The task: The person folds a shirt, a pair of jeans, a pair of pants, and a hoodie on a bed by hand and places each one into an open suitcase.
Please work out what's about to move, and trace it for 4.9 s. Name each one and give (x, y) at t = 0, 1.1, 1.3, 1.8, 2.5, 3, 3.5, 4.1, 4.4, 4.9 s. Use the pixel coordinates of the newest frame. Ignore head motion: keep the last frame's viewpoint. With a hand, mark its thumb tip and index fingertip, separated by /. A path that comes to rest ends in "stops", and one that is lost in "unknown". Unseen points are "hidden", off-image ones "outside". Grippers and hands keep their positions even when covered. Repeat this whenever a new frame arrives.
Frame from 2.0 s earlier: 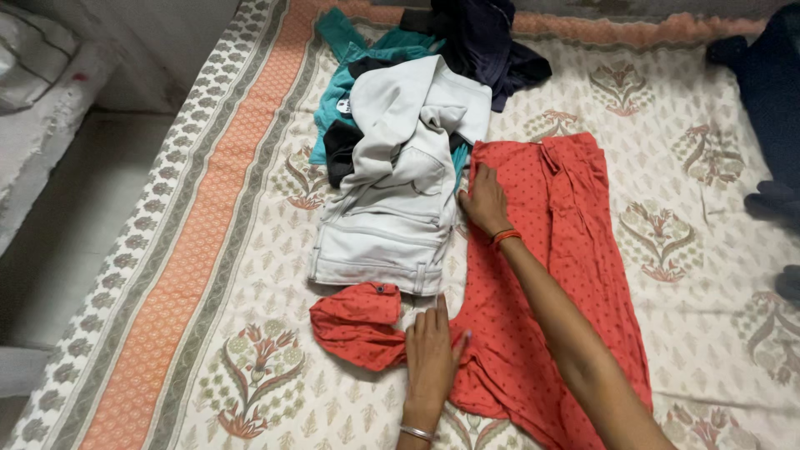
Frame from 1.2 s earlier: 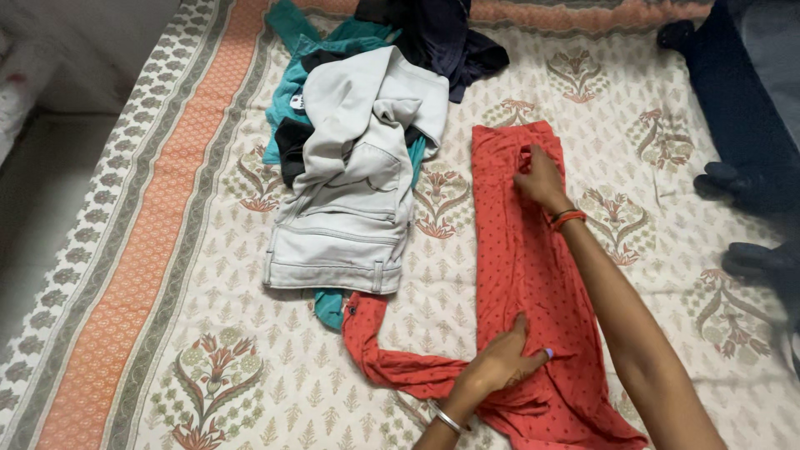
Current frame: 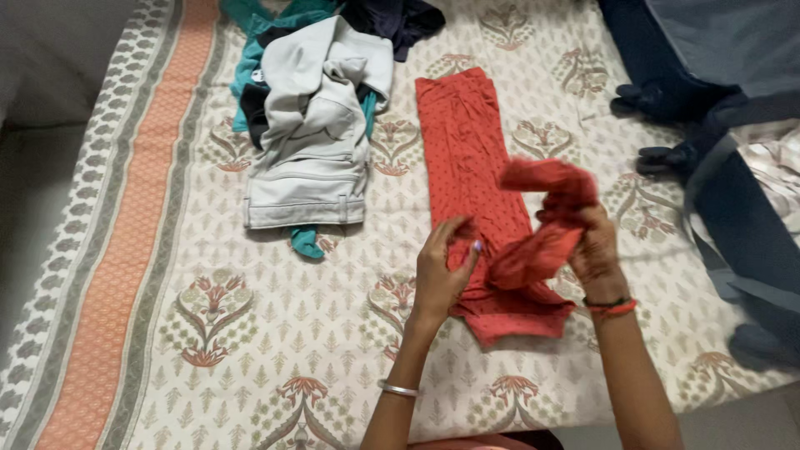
red dotted shirt: (481, 212) (477, 207) (476, 208) (470, 206) (471, 202) (470, 212) (478, 204) (477, 192) stops
left hand: (487, 246)/(470, 213) (507, 293)/(500, 266) (514, 284)/(520, 266) (513, 289)/(519, 282) (523, 301)/(529, 281) (475, 246)/(488, 246) (468, 244)/(486, 237) (481, 260)/(463, 251) (469, 269)/(460, 244) (465, 260)/(449, 231)
right hand: (576, 213)/(559, 184) (683, 235)/(655, 211) (707, 221)/(686, 200) (633, 218)/(663, 220) (678, 245)/(669, 228) (509, 125)/(531, 90) (452, 111)/(462, 105) (463, 64)/(469, 63) (460, 72)/(463, 70) (449, 96)/(446, 80)

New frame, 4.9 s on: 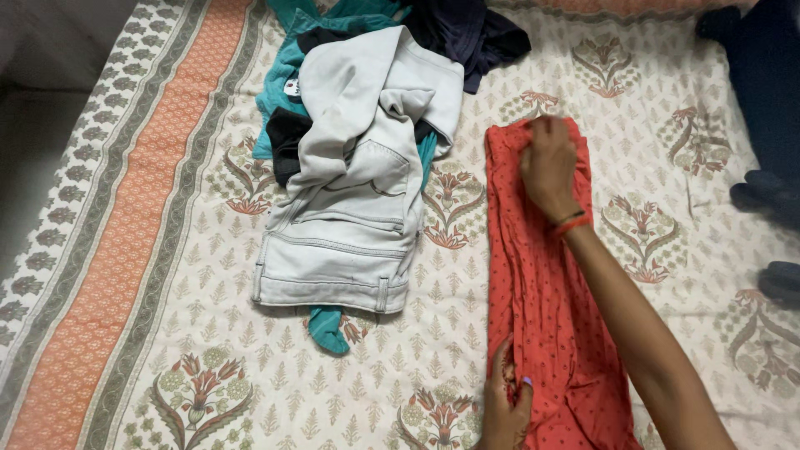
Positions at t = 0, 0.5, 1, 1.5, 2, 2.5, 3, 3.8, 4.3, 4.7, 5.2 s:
red dotted shirt: (548, 288) (540, 299) (553, 320) (548, 327) (536, 351) (540, 300) (528, 286) (524, 267) (535, 280) (534, 275) (523, 267)
left hand: (524, 379)/(507, 334) (516, 379)/(491, 338) (478, 392)/(516, 359) (489, 399)/(524, 382) (491, 426)/(506, 416) (487, 299)/(477, 308) (457, 245)/(455, 259) (451, 247)/(449, 244) (485, 340)/(459, 310) (531, 295)/(525, 259) (510, 288)/(511, 260)
right hand: (529, 154)/(530, 135) (486, 190)/(494, 162) (643, 366)/(616, 331) (618, 435)/(584, 402) outside/(553, 421) (605, 299)/(583, 290) (583, 254)/(564, 248) (583, 256)/(581, 242) (588, 341)/(604, 319) (533, 293)/(543, 261) (534, 289)/(544, 262)

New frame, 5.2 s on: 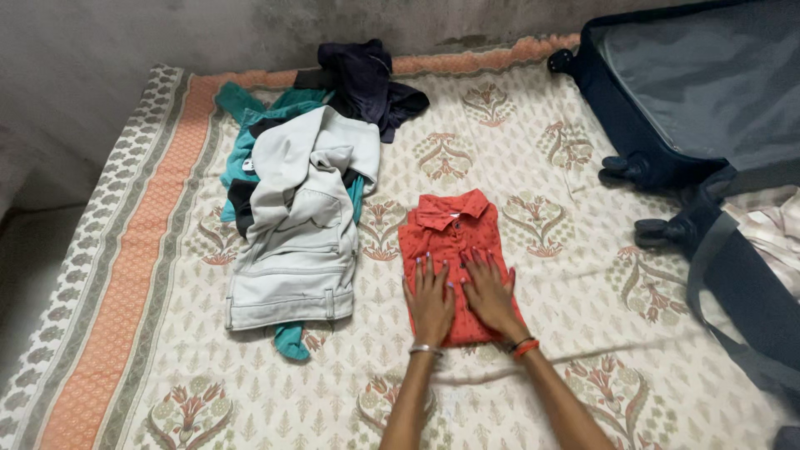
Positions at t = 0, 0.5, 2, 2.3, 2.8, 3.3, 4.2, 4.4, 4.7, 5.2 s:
red dotted shirt: (455, 265) (462, 270) (452, 291) (451, 293) (454, 282) (446, 253) (440, 235) (442, 240) (455, 292) (458, 307)
left hand: (449, 285)/(444, 261) (430, 240)/(412, 199) (415, 355)/(421, 334) (383, 331)/(403, 298) (419, 318)/(429, 300) (412, 269)/(412, 257) (400, 227)/(386, 233) (403, 231)/(392, 244) (407, 283)/(418, 287) (412, 311)/(395, 291)
right hand: (468, 281)/(472, 257) (470, 230)/(483, 196) (510, 351)/(499, 332) (513, 339)/(495, 303) (500, 321)/(477, 288) (487, 250)/(482, 246) (474, 226)/(490, 224) (480, 231)/(492, 239) (500, 270)/(506, 276) (505, 306)/(510, 297)

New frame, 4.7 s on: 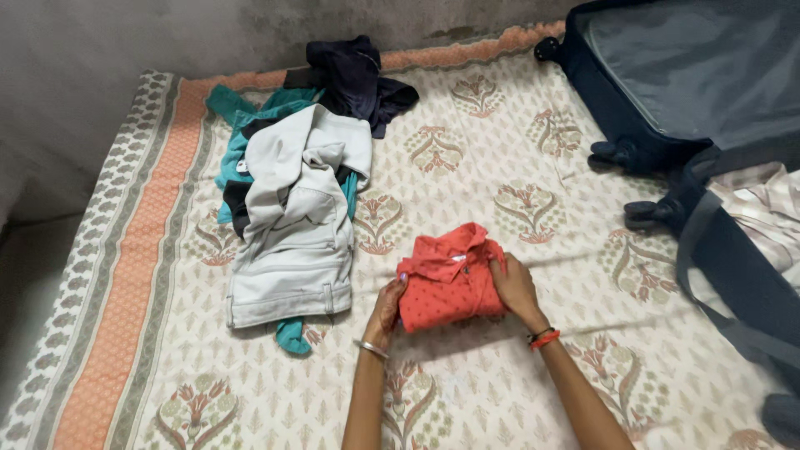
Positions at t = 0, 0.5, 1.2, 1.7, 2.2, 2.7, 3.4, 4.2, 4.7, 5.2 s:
red dotted shirt: (451, 281) (453, 293) (456, 297) (455, 302) (457, 305) (459, 300) (450, 302) (450, 302) (452, 300) (458, 294)
left hand: (405, 275)/(416, 279) (410, 299)/(393, 281) (459, 290)/(455, 276) (466, 252)/(477, 248) (436, 268)/(421, 263) (439, 272)/(429, 269) (430, 263)/(424, 265) (425, 271)/(413, 274) (427, 274)/(414, 262) (440, 310)/(426, 280)
right hand: (494, 258)/(499, 264) (497, 290)/(502, 281) (494, 280)/(495, 272) (492, 273)/(496, 261) (457, 258)/(447, 245) (468, 253)/(461, 250) (447, 273)/(449, 257) (444, 292)/(435, 275) (441, 290)/(431, 282) (500, 285)/(497, 267)

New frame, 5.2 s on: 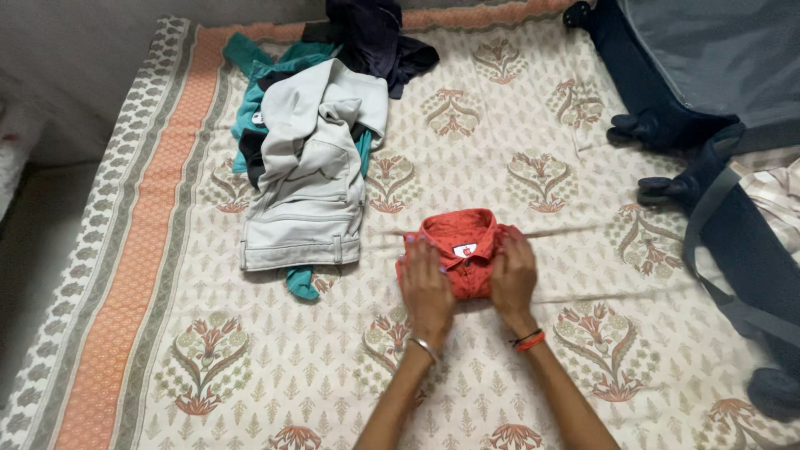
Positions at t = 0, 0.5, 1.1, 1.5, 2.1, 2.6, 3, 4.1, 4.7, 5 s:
red dotted shirt: (460, 256) (453, 255) (454, 263) (500, 271) (624, 278) outside outside outside outside outside
left hand: (442, 270)/(430, 240) (447, 263)/(432, 229) (420, 272)/(403, 261) (443, 283)/(444, 280) (544, 291)/(547, 282) (707, 279)/(709, 260) outside outside outside (699, 224)/(702, 190)
right hand: (502, 251)/(501, 233) (460, 254)/(471, 226) (486, 259)/(490, 262) (556, 278)/(543, 268) (666, 305)/(656, 282) outside outside outside outside (702, 244)/(720, 207)

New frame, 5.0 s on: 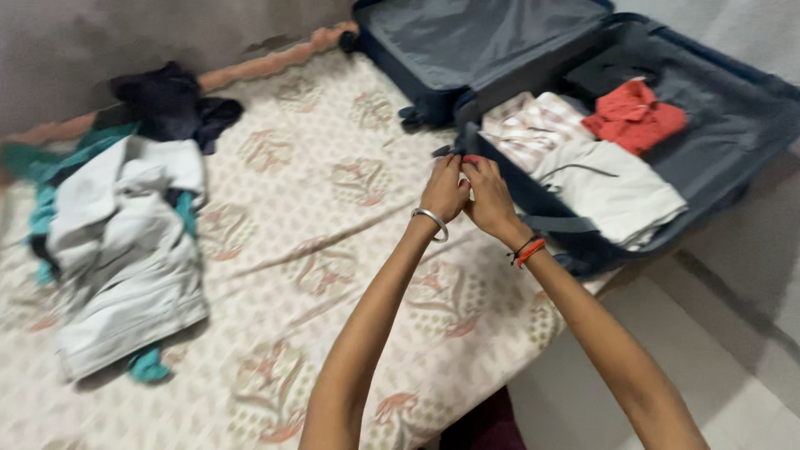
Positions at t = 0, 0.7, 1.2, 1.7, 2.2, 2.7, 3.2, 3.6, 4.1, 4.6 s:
light grey jeans: (128, 256) (128, 256) (159, 244) (194, 225) (249, 246) (304, 249) (300, 250) (345, 245) (364, 251) (354, 252)
left hand: (464, 181)/(458, 156) (259, 289)/(218, 255) (139, 341)/(104, 350) (159, 319)/(134, 302) (271, 310)/(259, 277) (379, 345)/(360, 307) (376, 339)/(363, 308) (426, 319)/(410, 291) (230, 245)/(223, 241) (198, 281)/(212, 273)
right hand: (462, 194)/(458, 164) (295, 279)/(277, 247) (188, 339)/(154, 288) (302, 258)/(289, 247) (418, 276)/(403, 255) (468, 212)/(466, 196) (450, 221)/(448, 222) (483, 195)/(500, 183) (276, 311)/(271, 273) (303, 348)/(286, 339)

